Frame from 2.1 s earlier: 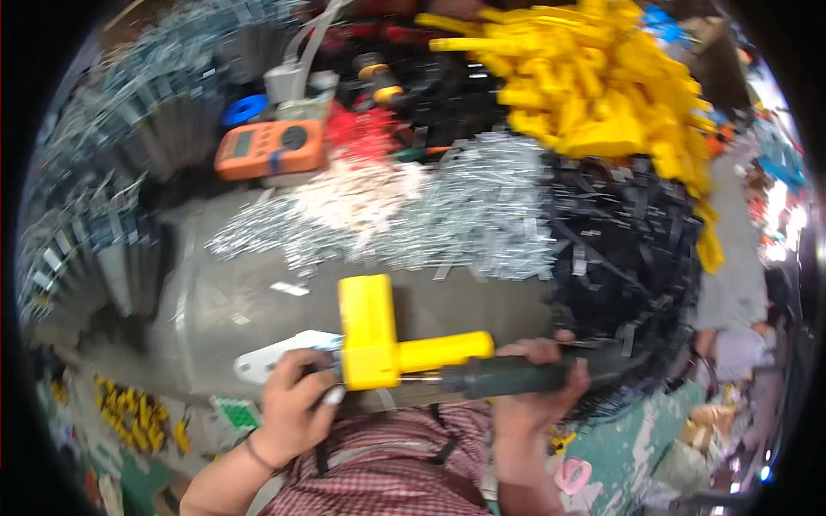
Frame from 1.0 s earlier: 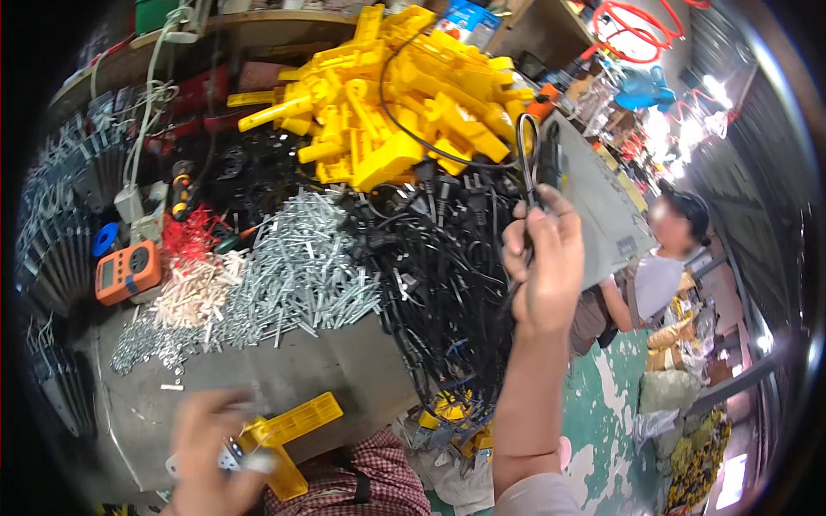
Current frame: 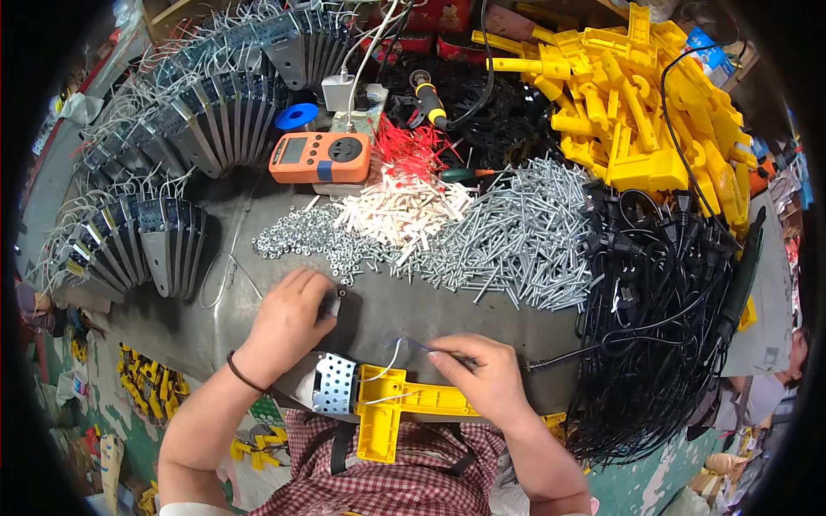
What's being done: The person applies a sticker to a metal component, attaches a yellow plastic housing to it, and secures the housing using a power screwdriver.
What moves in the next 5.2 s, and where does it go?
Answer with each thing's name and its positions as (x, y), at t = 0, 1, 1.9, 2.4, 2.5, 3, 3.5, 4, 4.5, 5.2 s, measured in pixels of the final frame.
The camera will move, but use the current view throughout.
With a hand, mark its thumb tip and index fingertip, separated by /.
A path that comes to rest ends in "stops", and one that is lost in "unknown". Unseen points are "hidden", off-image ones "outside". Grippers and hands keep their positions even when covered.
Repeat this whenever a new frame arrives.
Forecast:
black power cord: (549, 361) (547, 373) (548, 361) (552, 353) (559, 353) (554, 361) (554, 371) (555, 366) (532, 339) (540, 342)
white insulating sleeve: hidden (361, 347) (418, 323) (444, 311) (449, 309) (457, 403) (460, 420) (421, 355) hidden hidden
white insulating sleeve: hidden hidden hidden hidden hidden (396, 329) (398, 356) (428, 343) hidden hidden
left hand: (329, 314)/(327, 296) (371, 362)/(361, 345) (385, 389)/(385, 380) (425, 344)/(431, 325) (414, 282)/(407, 256) (386, 327)/(384, 315) (391, 363)/(385, 344) (381, 370)/(396, 349) (328, 259)/(341, 248) (395, 183)/(390, 171)
right hand: (435, 358)/(431, 344) (409, 387)/(419, 384) (415, 390)/(406, 366) (447, 343)/(447, 297) (465, 321)/(459, 302) (444, 358)/(437, 359) (442, 377)/(439, 386) (436, 354)/(432, 302) (422, 313)/(419, 307) (447, 290)/(437, 293)

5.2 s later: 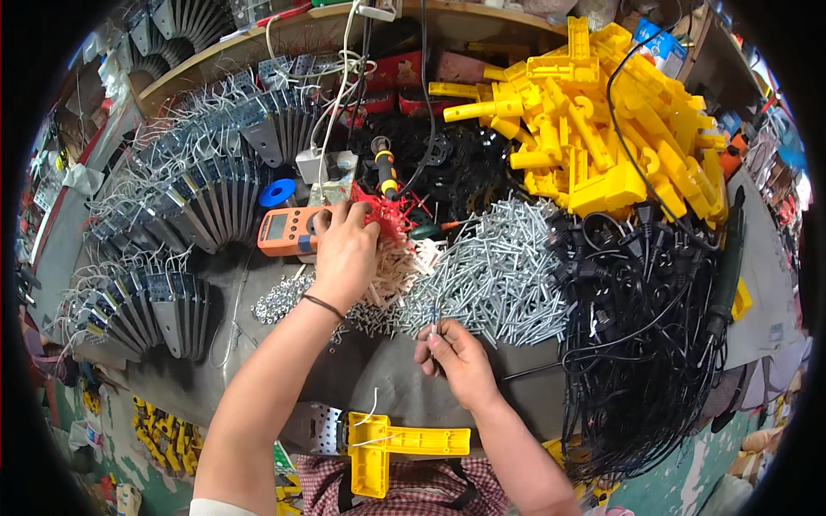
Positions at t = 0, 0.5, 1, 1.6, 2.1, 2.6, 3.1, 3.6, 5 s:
black power cord: (523, 374) (525, 377) (507, 381) (488, 379) (485, 387) (475, 379) (487, 385) (471, 383) (458, 381)
white insulating sleeve: hidden hidden hidden hidden hidden (441, 422) (438, 378) hidden hidden
short red wire: hidden (397, 340) (399, 356) (369, 368) (362, 384) (355, 402) (345, 400) hidden (341, 406)
left hand: (373, 245)/(367, 234) (382, 351)/(381, 338) (379, 409)/(385, 338) (348, 381)/(352, 370) (375, 412)/(376, 399) (381, 409)/(387, 393) (379, 395)/(377, 381) (376, 391)/(374, 376) (374, 408)/(360, 372)
right hand: (428, 337)/(420, 340) (403, 341)/(404, 330) (418, 353)/(417, 350) (409, 395)/(405, 382) (399, 398)/(404, 391) (408, 412)/(392, 386) (412, 382)/(415, 374) (402, 392)/(394, 372) (388, 386)/(387, 378)

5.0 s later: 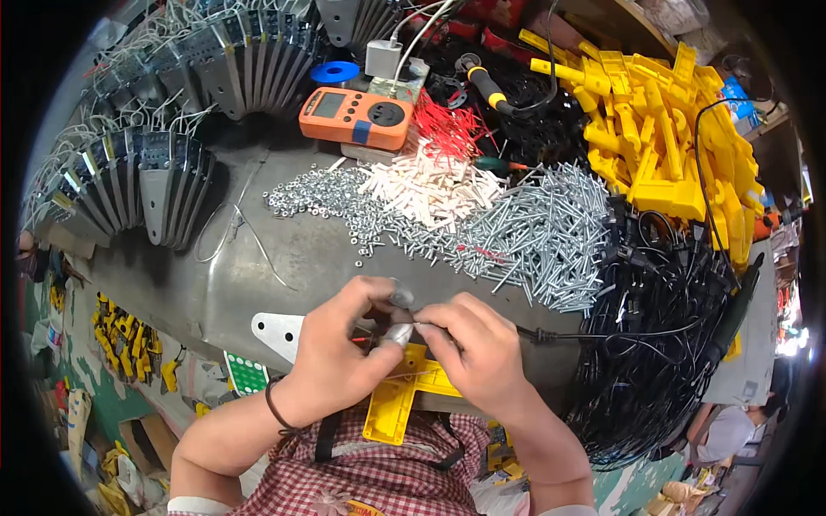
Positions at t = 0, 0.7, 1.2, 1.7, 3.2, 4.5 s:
yellow plastic housing with metal plate: (398, 378) (398, 378) (397, 373) (400, 380) (404, 386) (402, 402)
short red wire: (364, 339) (367, 324) (399, 326) (401, 313) (401, 316) (408, 318)
left hand: (404, 348)/(400, 300) (402, 335)/(396, 296) (379, 377)/(372, 300) (379, 363)/(396, 345) (397, 365)/(402, 353) (411, 375)/(420, 351)
right hand: (426, 324)/(430, 314) (431, 326)/(428, 317) (432, 311)/(438, 308) (427, 389)/(430, 379) (437, 357)/(435, 341) (433, 362)/(433, 355)

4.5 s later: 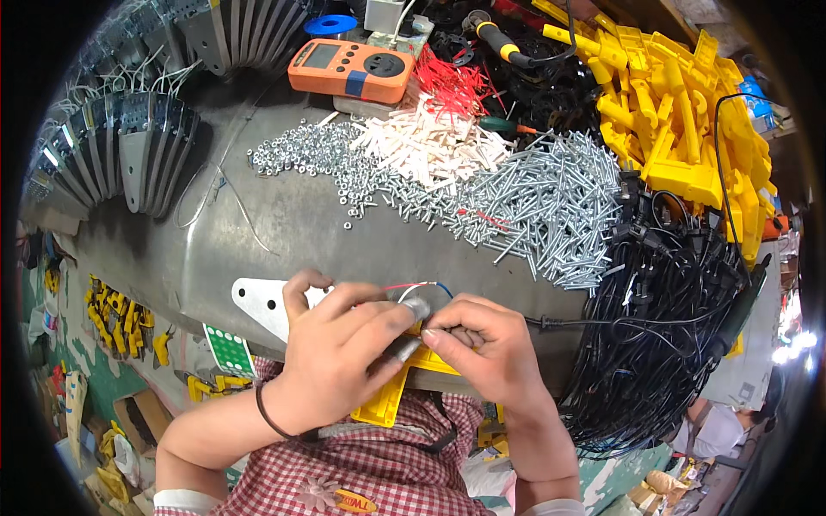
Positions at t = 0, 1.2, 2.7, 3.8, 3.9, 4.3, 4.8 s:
yellow plastic housing with metal plate: (391, 381) (408, 367) (410, 338) stops
short red wire: (400, 286) (397, 266) stops
black and yellow soldering iron: (497, 40) (497, 40) (638, 154) (562, 152) (555, 152) (579, 162) (509, 178)
thin silver solder wire: (219, 178) (219, 178) (412, 245) (422, 245) (421, 244) (398, 282) (351, 213)
left hand: (402, 351)/(413, 325) (405, 329)/(423, 301) (376, 256)/(409, 235) (377, 248)/(415, 231) (379, 248)/(413, 232) (375, 301)/(399, 278) (377, 322)/(406, 299)
right hand: (426, 337)/(427, 329) (423, 318)/(423, 318) (653, 137)/(624, 144) (572, 124)/(545, 140) (571, 124)/(544, 140) (596, 136)/(569, 154) (519, 141)/(494, 163)

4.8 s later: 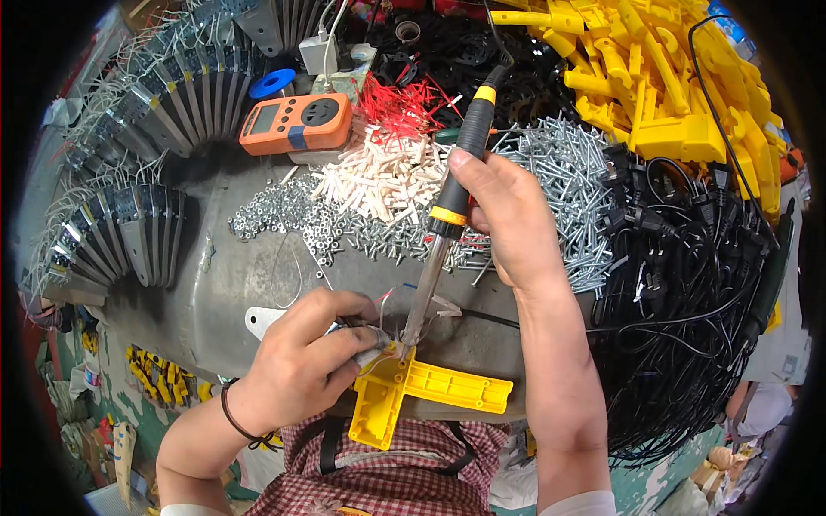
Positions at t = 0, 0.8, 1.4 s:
yellow plastic housing with metal plate: (383, 382) (383, 382) (344, 381)
black and yellow soldering iron: (456, 193) (547, 109) (392, 44)
thin silver solder wire: (310, 264) (206, 257) (200, 262)
left hand: (353, 361)/(370, 339) (282, 332)/(275, 301) (311, 401)/(306, 318)
right hand: (453, 152)/(441, 180) (553, 97)/(538, 102) (448, 212)/(454, 208)

